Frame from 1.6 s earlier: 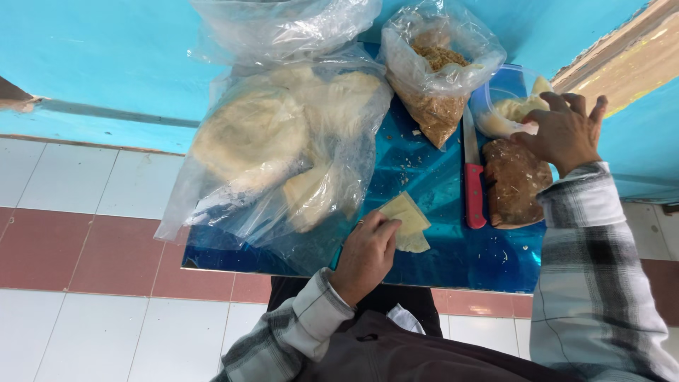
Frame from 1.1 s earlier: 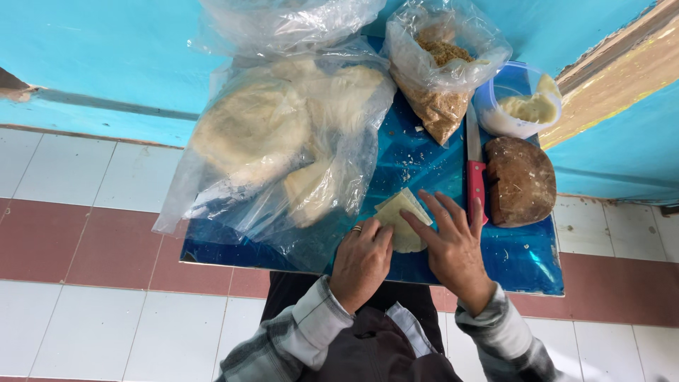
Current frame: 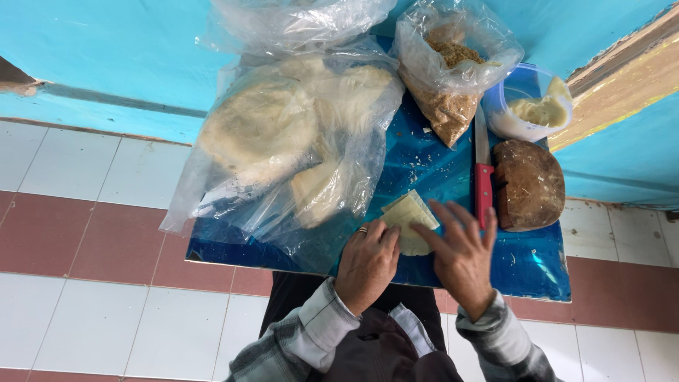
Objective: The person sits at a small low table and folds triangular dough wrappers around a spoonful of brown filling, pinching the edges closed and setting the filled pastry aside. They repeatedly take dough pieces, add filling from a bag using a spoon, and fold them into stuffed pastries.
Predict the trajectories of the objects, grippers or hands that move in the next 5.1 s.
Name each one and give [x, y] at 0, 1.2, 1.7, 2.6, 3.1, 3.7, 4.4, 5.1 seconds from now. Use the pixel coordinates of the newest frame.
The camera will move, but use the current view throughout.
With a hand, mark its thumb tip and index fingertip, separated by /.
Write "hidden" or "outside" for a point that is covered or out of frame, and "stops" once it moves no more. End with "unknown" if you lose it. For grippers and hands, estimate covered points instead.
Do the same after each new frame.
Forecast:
white plastic spoon: hidden outside outside outside outside outside [531, 4] [288, 236]
left hand: [398, 242]/[396, 227] [374, 270]/[376, 252] [362, 280]/[368, 252] [351, 283]/[354, 252] [342, 301]/[345, 264] [341, 335]/[347, 289] [280, 290]/[282, 237] [266, 238]/[264, 203]
right hand: [449, 232]/[423, 222] outside outside outside outside outside outside [363, 272]/[353, 257]

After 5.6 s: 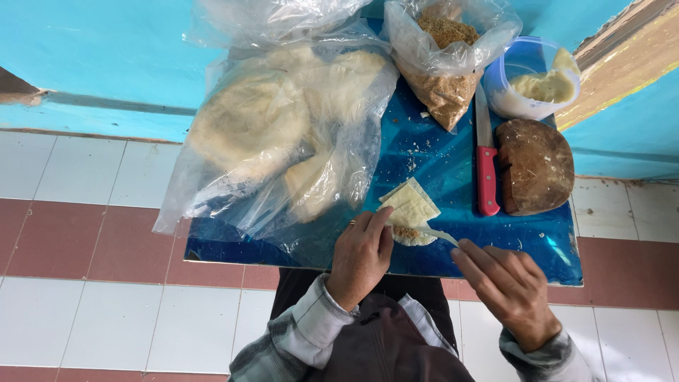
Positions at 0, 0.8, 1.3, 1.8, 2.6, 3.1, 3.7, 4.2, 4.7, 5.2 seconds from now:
white plastic spoon: [426, 230] [492, 103] [464, 65] stops
triangular dough wrapper: [410, 213] [410, 213] [419, 209] [417, 203] [400, 198] [407, 199] [410, 199] [409, 194] [414, 193] [419, 190]
left hand: [388, 228]/[388, 207] [401, 230]/[403, 208] [404, 222]/[405, 205] [410, 228]/[410, 216] [393, 213]/[388, 206] [400, 224]/[401, 215] [402, 209]/[398, 206] [404, 207]/[401, 205] [408, 206]/[408, 202] [413, 198]/[415, 192]
right hand: [466, 267]/[459, 249] [496, 116]/[506, 128] [438, 227]/[448, 224] [421, 230]/[430, 213] [400, 215]/[404, 209] [410, 218]/[411, 212] [407, 216]/[410, 210] [413, 204]/[418, 201] [418, 200]/[421, 196] [427, 196]/[427, 190]

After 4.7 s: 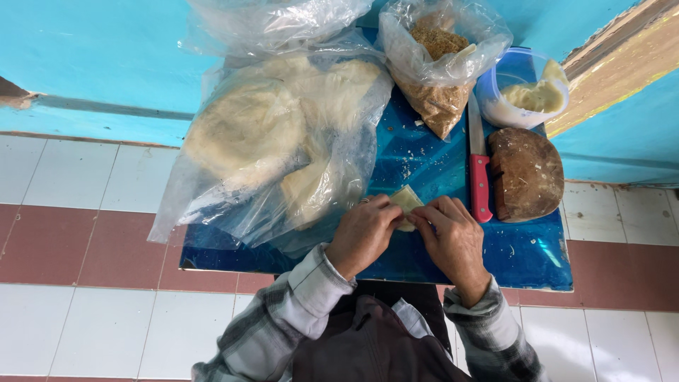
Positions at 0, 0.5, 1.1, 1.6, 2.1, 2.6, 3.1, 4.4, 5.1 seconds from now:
triangular dough wrapper: [405, 208] [412, 204] [409, 197] [428, 150] hidden hidden hidden hidden hidden
triangular dough wrapper: hidden hidden hidden [419, 201] [426, 200] [429, 199] [436, 201] [441, 200] [444, 199]
left hand: [399, 224]/[398, 220] [404, 214]/[407, 207] [398, 208]/[402, 200] [411, 194]/[405, 177] [413, 213]/[415, 205] [420, 219]/[419, 208] [418, 221]/[421, 210] [422, 221]/[423, 213] [422, 220]/[424, 216]
right hand: [411, 217]/[415, 212] [422, 213]/[422, 205] [416, 212]/[416, 198] [430, 151]/[427, 139] [403, 1]/outside [471, 196]/[465, 182] [519, 119]/[525, 108] [454, 210]/[430, 187] [480, 82]/[483, 69]

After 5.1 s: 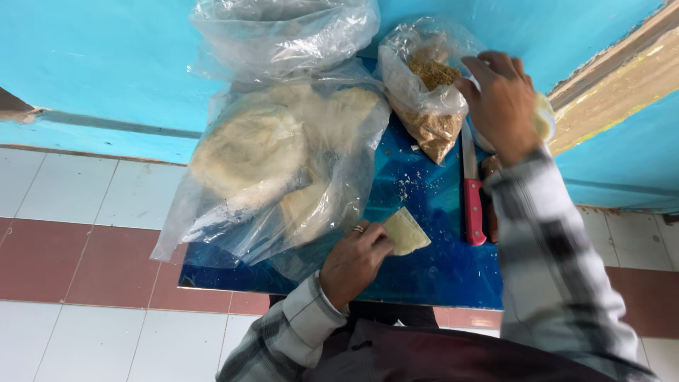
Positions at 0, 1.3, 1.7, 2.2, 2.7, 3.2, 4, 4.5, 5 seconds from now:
white plastic spoon: hidden [464, 73] [449, 77] [458, 72] [463, 73] [442, 183] [399, 244] [460, 164] [387, 171]
left hand: [389, 254]/[391, 249] [395, 228]/[397, 217] [412, 216]/[413, 208] [385, 252]/[388, 246] [385, 252]/[388, 246] [383, 254]/[385, 245] [380, 255]/[377, 247] [380, 258]/[376, 250] [376, 254]/[374, 249]
right hand: [459, 89]/[463, 73] [479, 58]/[479, 59] [468, 65]/[470, 65] [479, 62]/[478, 62] [485, 63]/[484, 64] [473, 177]/[465, 177] [435, 268]/[420, 249] [484, 178]/[480, 156] [460, 121]/[455, 111]

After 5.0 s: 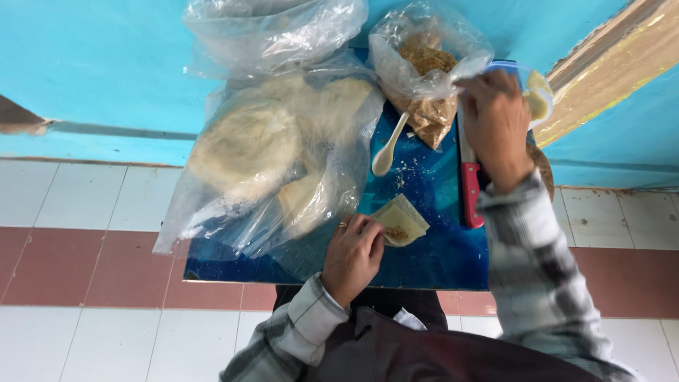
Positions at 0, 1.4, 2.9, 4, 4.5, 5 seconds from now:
triangular dough wrapper: [401, 223] [393, 225] [378, 221] [374, 217] [370, 217] [376, 226]
right hand: [457, 105]/[452, 95] [416, 237]/[423, 228] [392, 235]/[394, 227] [385, 235]/[389, 227] [388, 238]/[391, 230] [406, 235]/[415, 230]

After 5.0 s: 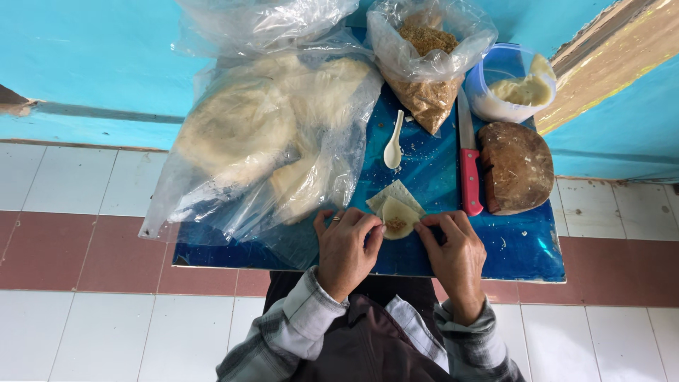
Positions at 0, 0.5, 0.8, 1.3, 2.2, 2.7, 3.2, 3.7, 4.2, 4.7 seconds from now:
triangular dough wrapper: [397, 216] [396, 216] [397, 217] [395, 214] [400, 209] [407, 207] [402, 204] [405, 197] [408, 192] [402, 191]
left hand: [383, 227]/[378, 228] [385, 228]/[380, 228] [387, 226]/[382, 226] [396, 235]/[390, 222] [396, 223]/[395, 219] [401, 223]/[400, 219] [399, 225]/[401, 218] [398, 220]/[404, 209] [396, 213]/[399, 199] [391, 205]/[395, 190]
right hand: [417, 226]/[426, 220] [414, 226]/[423, 215] [416, 225]/[425, 212] [414, 229]/[419, 213] [410, 226]/[406, 215] [414, 225]/[412, 213] [405, 211]/[409, 203] [411, 209]/[412, 202] [413, 206]/[412, 197] [410, 197]/[407, 187]

